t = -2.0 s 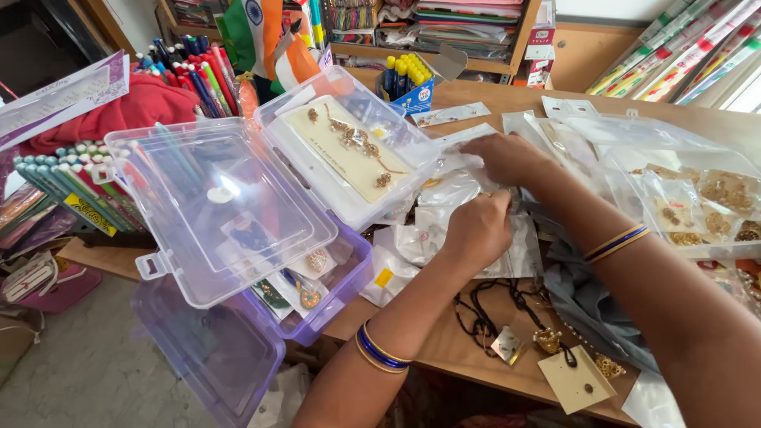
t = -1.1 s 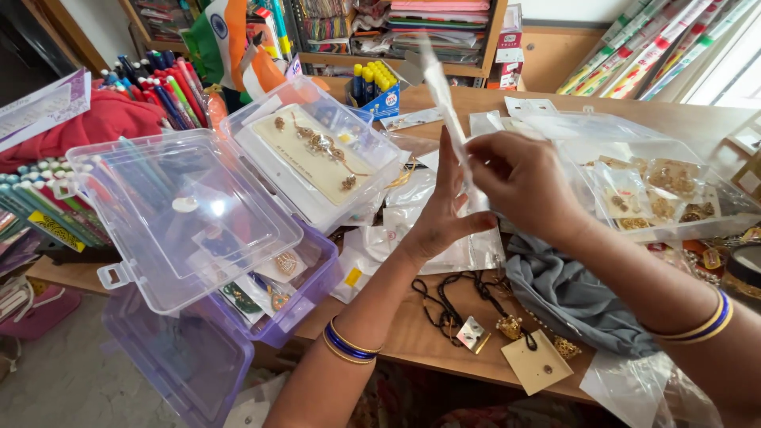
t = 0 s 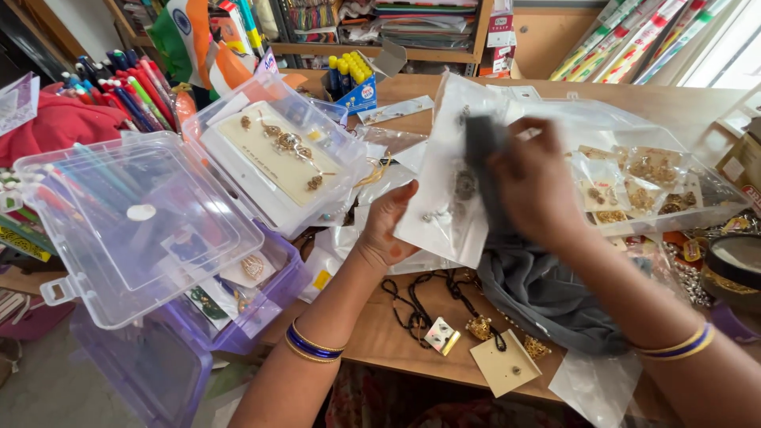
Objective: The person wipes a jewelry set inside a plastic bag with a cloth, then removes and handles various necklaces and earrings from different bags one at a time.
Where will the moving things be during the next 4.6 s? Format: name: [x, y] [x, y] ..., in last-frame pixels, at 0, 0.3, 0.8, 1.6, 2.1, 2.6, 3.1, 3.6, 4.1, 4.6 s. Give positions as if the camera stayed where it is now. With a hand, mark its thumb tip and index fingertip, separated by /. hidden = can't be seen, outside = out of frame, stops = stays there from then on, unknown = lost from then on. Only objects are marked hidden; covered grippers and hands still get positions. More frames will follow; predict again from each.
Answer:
silver necklace set on white card in plastic bag: [454, 172] [447, 168] [457, 178] [431, 168] [417, 160] [411, 156] [441, 232] [419, 174] [462, 120] [475, 113]
gray cloth: [547, 264] [562, 270] [574, 272] [562, 275] [548, 292] [547, 292] [540, 270] [552, 286] [539, 269] [545, 270]
left hand: [410, 181]/[445, 178] [377, 166]/[436, 169] [417, 167]/[458, 171] [386, 159]/[426, 157] [374, 157]/[408, 148] [365, 152]/[374, 125] [366, 156]/[416, 147] [339, 144]/[358, 128] [369, 155]/[377, 150] [369, 152]/[384, 146]
right hand: [497, 165]/[501, 146] [418, 255]/[408, 217] [444, 232]/[432, 214] [427, 269]/[414, 253] [468, 233]/[490, 237] [479, 236]/[473, 210] [504, 163]/[500, 152] [504, 220]/[497, 203] [541, 137]/[532, 132] [565, 123]/[551, 113]

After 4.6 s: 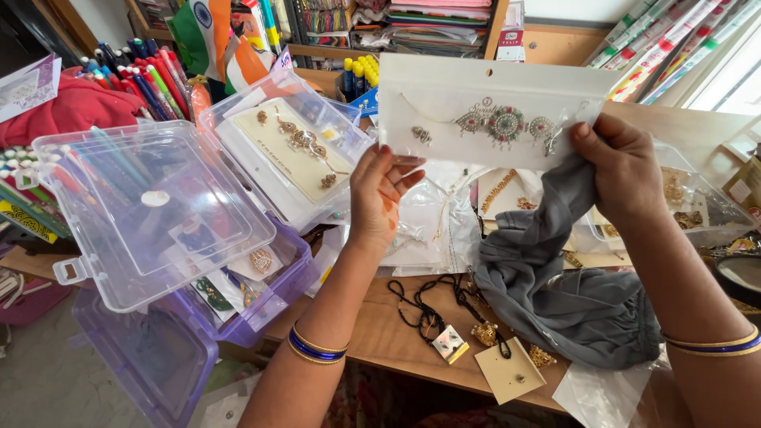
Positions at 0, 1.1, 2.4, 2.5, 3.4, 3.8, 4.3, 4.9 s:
silver necklace set on white card in plastic bag: [490, 115] [475, 140] [459, 154] [461, 151] [474, 123] [442, 156] [429, 156] [439, 161]
gray cloth: [556, 273] [556, 274] [558, 279] [558, 279] [552, 274] [551, 272] [547, 278] [549, 287]
left hand: [383, 149]/[398, 145] [370, 141]/[414, 138] [372, 139]/[397, 133] [372, 140]/[404, 136] [407, 165]/[408, 177] [458, 190]/[477, 188] [451, 187]/[470, 185] [460, 202]/[474, 195]
right hand: [580, 129]/[565, 119] [567, 134]/[550, 136] [537, 160]/[527, 171] [543, 154]/[532, 158] [556, 136]/[547, 133] [540, 145]/[558, 136] [493, 190]/[499, 155] [495, 196]/[477, 164]

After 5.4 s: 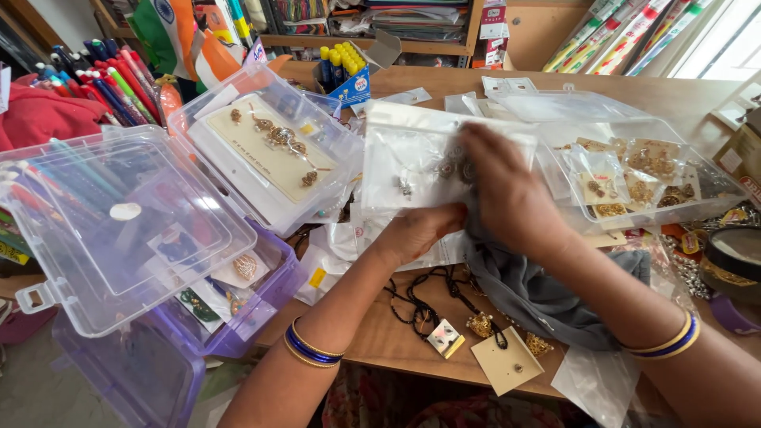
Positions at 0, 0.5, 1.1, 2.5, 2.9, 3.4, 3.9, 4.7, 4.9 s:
silver necklace set on white card in plastic bag: [442, 163] [445, 165] [431, 144] [450, 169] [438, 159] [436, 100] [311, 125] [270, 158] [270, 158]
gray cloth: [545, 276] [541, 272] [544, 250] [550, 264] [543, 272] stops
left hand: [460, 207]/[475, 207] [454, 216]/[473, 211] [431, 173]/[432, 192] [415, 194]/[456, 173] [398, 161]/[446, 155] [378, 161]/[367, 121] [460, 212]/[459, 209] [457, 211]/[453, 195] [418, 187]/[417, 175]
right hand: [485, 176]/[466, 138] [483, 169]/[464, 133] [555, 122]/[561, 102] [537, 142]/[534, 128] [469, 210]/[469, 204] [476, 168]/[483, 156] [346, 121]/[350, 114] [298, 152]/[325, 147] [388, 117]/[410, 110]

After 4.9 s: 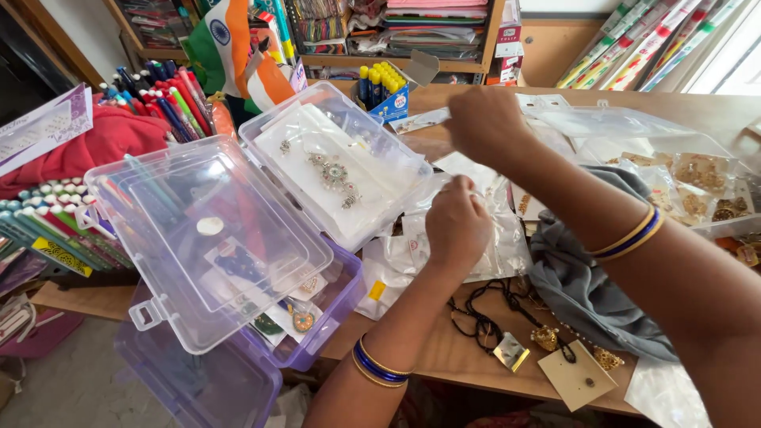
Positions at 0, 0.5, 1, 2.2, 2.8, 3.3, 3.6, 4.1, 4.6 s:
gold jewelry on white card in plastic bag: [473, 172] [507, 128] [525, 140] [516, 151] [538, 168] [591, 178] stops
thin necklace with green beads and gold pendant: hidden hidden hidden [518, 181] [603, 146] [566, 209] [541, 218] [497, 201] [503, 195]
left hand: [472, 199]/[470, 187] [457, 186]/[451, 174] [478, 183]/[476, 182] [483, 195]/[478, 182] [490, 203]/[469, 164] [553, 232]/[546, 185] [549, 235]/[555, 209] [490, 192]/[503, 170] [502, 201]/[503, 157]
right hand: [440, 131]/[460, 125] [511, 122]/[515, 125] [566, 165]/[550, 164] [554, 191]/[547, 185] [653, 139]/[650, 133] [639, 168]/[621, 165] [635, 151]/[598, 151] [648, 140]/[619, 123] [526, 218]/[521, 210]

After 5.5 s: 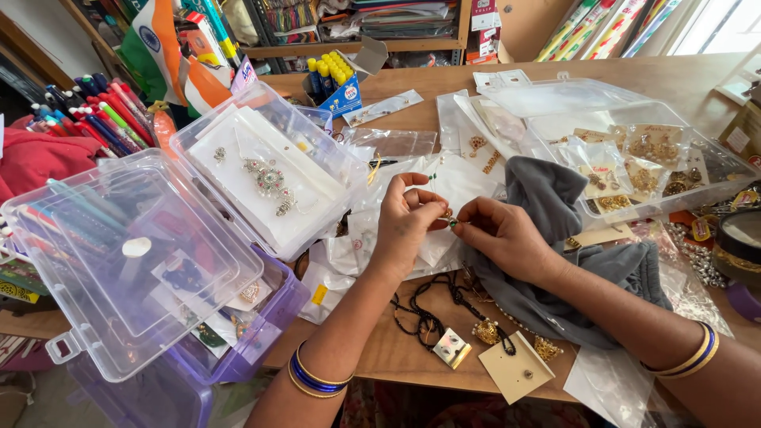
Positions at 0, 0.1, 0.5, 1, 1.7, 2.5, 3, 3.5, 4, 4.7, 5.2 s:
thin necklace with green beads and gold pendant: [448, 214] [452, 214] [451, 208] [452, 202] [448, 217] [489, 163] [490, 162] [463, 199] [456, 213] stops
left hand: [439, 201]/[427, 180] [435, 198]/[430, 179] [418, 189]/[412, 172] [446, 202]/[440, 175] [416, 183]/[398, 153] [392, 177]/[387, 144] [405, 185]/[406, 154] [434, 220]/[456, 185] [446, 220]/[457, 191] [452, 213]/[454, 211] [447, 208]/[449, 206]
right hand: [459, 232]/[461, 228] [461, 230]/[462, 227] [472, 219]/[468, 219] [462, 217]/[456, 208] [472, 215]/[466, 215] [525, 169]/[526, 170] [524, 171]/[528, 168] [477, 201]/[472, 158] [467, 214]/[458, 202] [476, 207]/[471, 201] [475, 212]/[470, 206]

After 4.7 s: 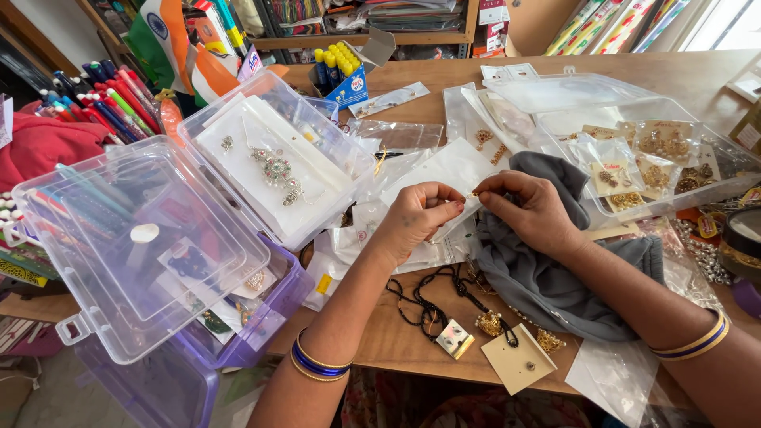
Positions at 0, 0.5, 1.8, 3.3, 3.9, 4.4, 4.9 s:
gold jewelry on white card in plastic bag: [447, 176] [447, 176] [447, 176] [445, 176] [443, 156] [449, 153] [387, 171]
thin necklace with green beads and gold pendant: [468, 199] [468, 201] [457, 194] [478, 207] [478, 203] [482, 211] [460, 157]
left hand: [460, 206]/[463, 204] [456, 201]/[458, 199] [428, 177]/[434, 176] [454, 214]/[449, 209] [436, 193]/[430, 176] [472, 216]/[435, 159] [483, 222]/[457, 167]
right hand: [485, 200]/[480, 194] [484, 205]/[479, 199] [476, 232]/[467, 203] [489, 192]/[500, 182] [493, 190]/[505, 187] [498, 182]/[509, 176] [474, 149]/[459, 107]

